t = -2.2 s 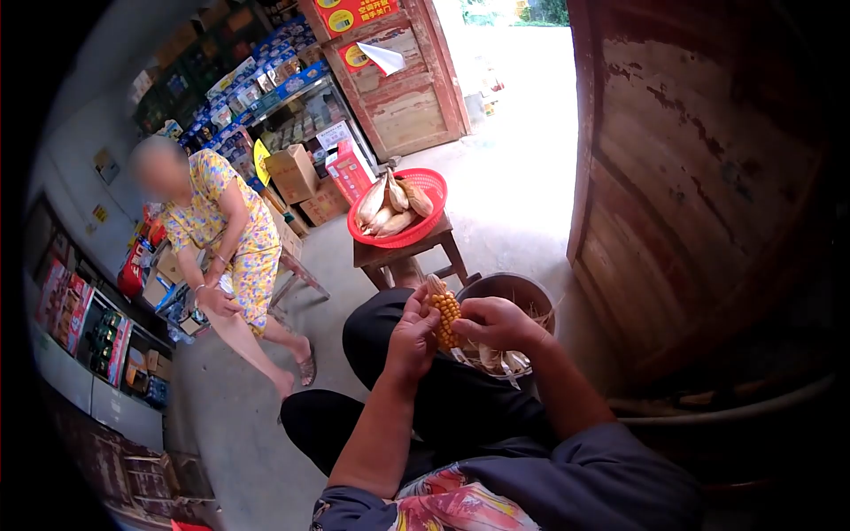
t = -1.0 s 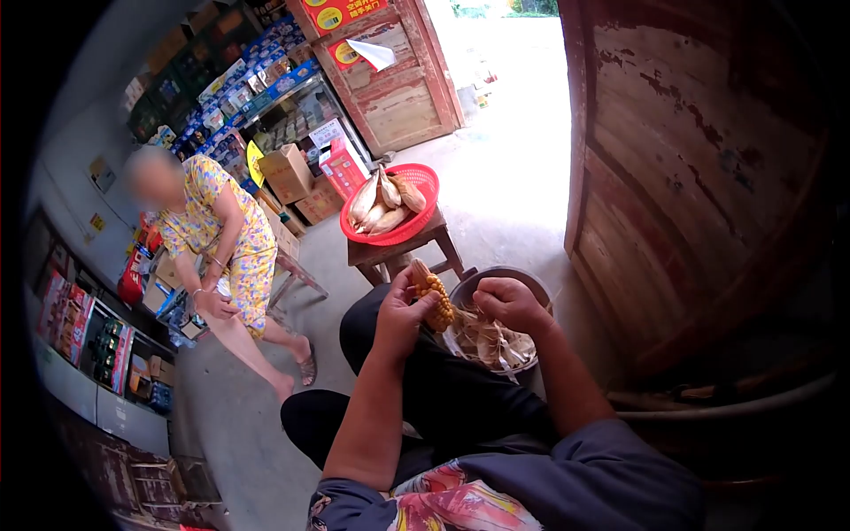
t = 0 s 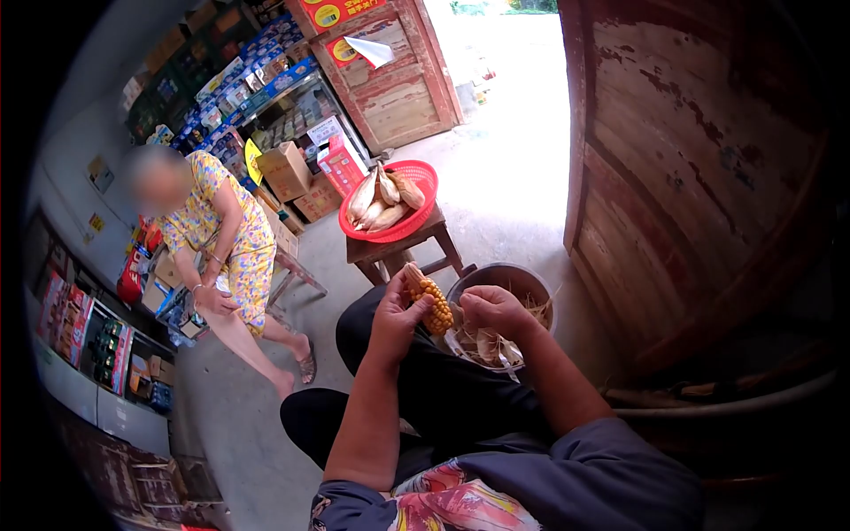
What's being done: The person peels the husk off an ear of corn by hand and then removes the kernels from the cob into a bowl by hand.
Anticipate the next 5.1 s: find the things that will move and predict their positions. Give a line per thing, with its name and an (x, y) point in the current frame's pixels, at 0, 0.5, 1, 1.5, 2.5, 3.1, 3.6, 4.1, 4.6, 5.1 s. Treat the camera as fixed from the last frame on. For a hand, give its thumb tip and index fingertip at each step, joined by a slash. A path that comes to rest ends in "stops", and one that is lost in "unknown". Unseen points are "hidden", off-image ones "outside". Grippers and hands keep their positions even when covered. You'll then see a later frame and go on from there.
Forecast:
husked yellow ear of corn: (428, 299) (428, 298) (424, 299) (421, 296) (439, 317) (437, 318) (432, 318) stops
left hand: (429, 296)/(419, 267) (428, 295)/(418, 267) (422, 294)/(411, 267) (410, 290)/(406, 265) (441, 318)/(438, 278) (433, 315)/(435, 278) (425, 307)/(434, 276) (424, 304)/(435, 278) (421, 291)/(429, 273) (417, 292)/(421, 273)
right hand: (463, 299)/(464, 314) (481, 282)/(480, 271) (457, 311)/(472, 311) (444, 326)/(441, 326) (466, 290)/(473, 292) (455, 307)/(458, 309) (469, 295)/(465, 286) (453, 305)/(456, 312) (456, 301)/(459, 306) (467, 290)/(472, 298)

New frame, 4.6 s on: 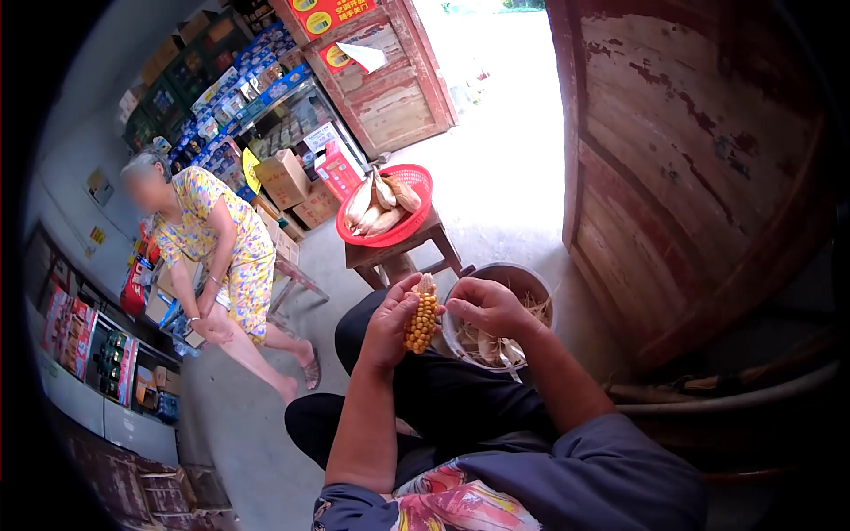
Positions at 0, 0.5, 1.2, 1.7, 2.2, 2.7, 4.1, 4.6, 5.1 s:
husked yellow ear of corn: (421, 316) (423, 320) (425, 319) (419, 314) (414, 310) (409, 307) (399, 300) (414, 286) (442, 299)
left hand: (415, 296)/(423, 278) (412, 297)/(416, 278) (416, 297)/(418, 278) (403, 292)/(408, 274) (396, 288)/(401, 273) (388, 288)/(395, 273) (373, 288)/(379, 267) (405, 292)/(417, 271) (431, 301)/(442, 279)
right hand: (450, 305)/(454, 309) (462, 293)/(468, 301) (461, 298)/(464, 292) (435, 332)/(441, 332) (434, 325)/(436, 329) (455, 313)/(454, 297) (432, 322)/(424, 322) (446, 303)/(449, 289) (456, 297)/(461, 299)

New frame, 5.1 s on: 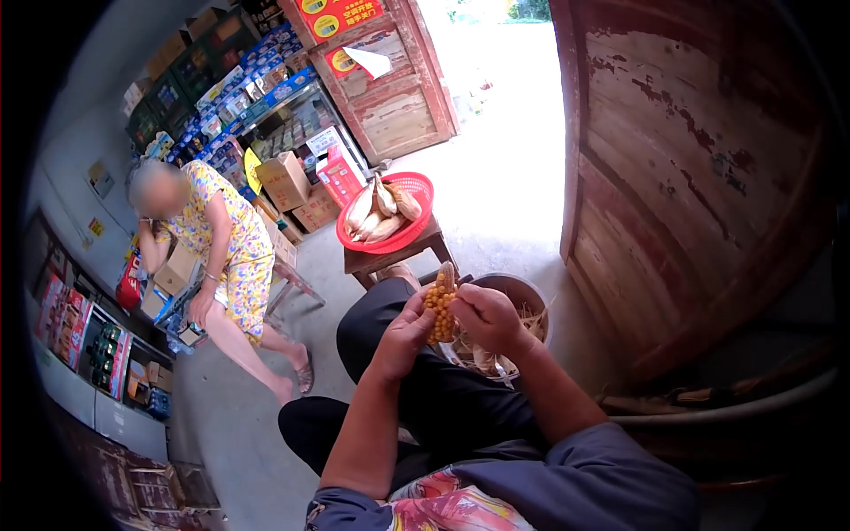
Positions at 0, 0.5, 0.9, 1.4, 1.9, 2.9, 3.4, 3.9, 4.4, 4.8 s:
left hand: (431, 307)/(442, 287) (425, 303)/(432, 283) (442, 311)/(441, 286) (424, 300)/(433, 285) (425, 302)/(438, 288) (424, 301)/(438, 289) (427, 301)/(439, 288) (427, 300)/(439, 288) (410, 297)/(437, 291) (422, 300)/(448, 301)
right hand: (456, 304)/(460, 306) (477, 300)/(478, 287) (460, 309)/(465, 313) (460, 311)/(465, 309) (476, 281)/(473, 289) (464, 299)/(466, 304) (461, 300)/(464, 301) (470, 290)/(468, 301) (484, 279)/(483, 292) (477, 287)/(472, 287)

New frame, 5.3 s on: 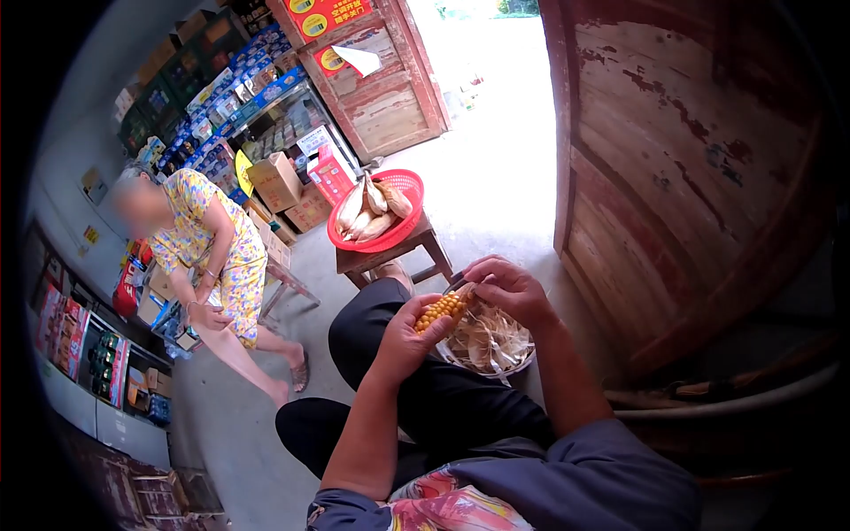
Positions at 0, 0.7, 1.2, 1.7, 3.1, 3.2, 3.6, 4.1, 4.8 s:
husked yellow ear of corn: (442, 311) (443, 309) (442, 310) (442, 310) (477, 273) (481, 273) (480, 276) (478, 277) (455, 286)
left hand: (449, 318)/(445, 299) (450, 321)/(437, 301) (450, 322)/(436, 299) (450, 321)/(437, 299) (463, 251)/(464, 246) (473, 256)/(471, 254) (455, 268)/(453, 270) (452, 305)/(448, 308) (466, 291)/(462, 281)

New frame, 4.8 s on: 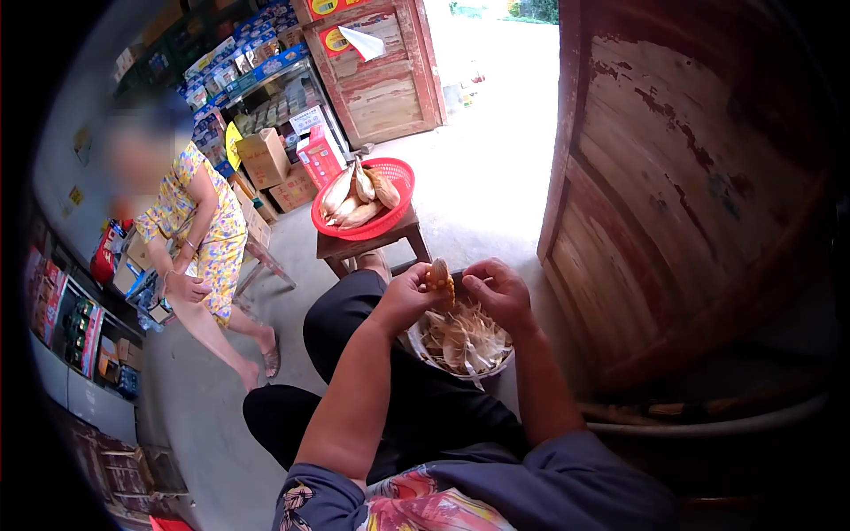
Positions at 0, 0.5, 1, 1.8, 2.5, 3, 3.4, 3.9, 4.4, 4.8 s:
left hand: (450, 291)/(447, 280) (453, 299)/(453, 281) (451, 300)/(453, 277) (448, 302)/(452, 278) (442, 302)/(452, 273) (429, 296)/(449, 271) (436, 303)/(450, 279) (415, 282)/(439, 263) (418, 283)/(439, 264) (412, 273)/(426, 255)
right hand: (467, 282)/(468, 276) (468, 286)/(470, 288) (461, 287)/(461, 286) (471, 280)/(468, 281) (465, 283)/(459, 280) (473, 278)/(471, 284) (460, 295)/(460, 290) (472, 283)/(467, 286) (455, 292)/(455, 288) (462, 286)/(460, 283)

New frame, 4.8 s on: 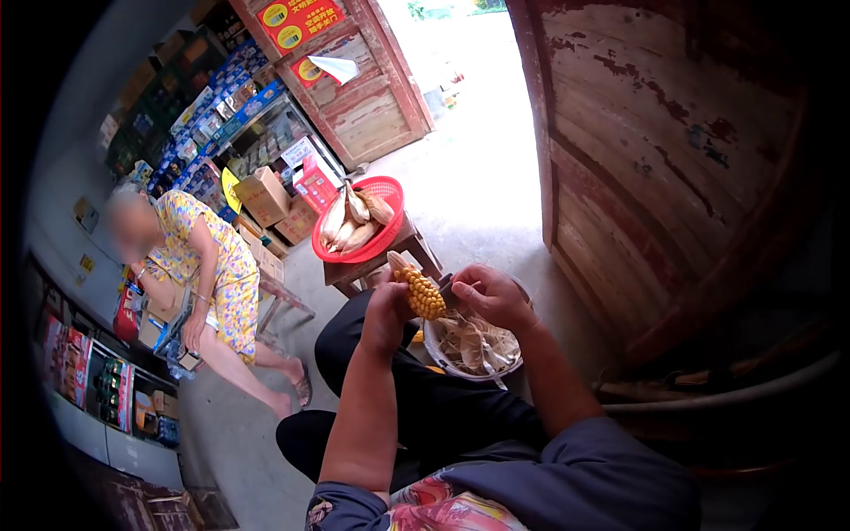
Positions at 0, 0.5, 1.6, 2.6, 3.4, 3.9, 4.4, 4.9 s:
husked yellow ear of corn: (418, 288) (421, 283) (421, 292) (431, 302) (430, 304) (423, 297) stops
left hand: (402, 287)/(415, 267) (402, 270)/(411, 272) (395, 267)/(404, 272) (418, 276)/(419, 281) (420, 278)/(420, 283) (410, 273)/(408, 281) (403, 271)/(405, 278) (387, 267)/(400, 275)
right hand: (455, 291)/(455, 288) (441, 304)/(437, 284) (451, 290)/(446, 291) (455, 290)/(452, 295) (450, 298)/(447, 297) (462, 297)/(463, 298) (438, 312)/(434, 294) (459, 285)/(451, 294)

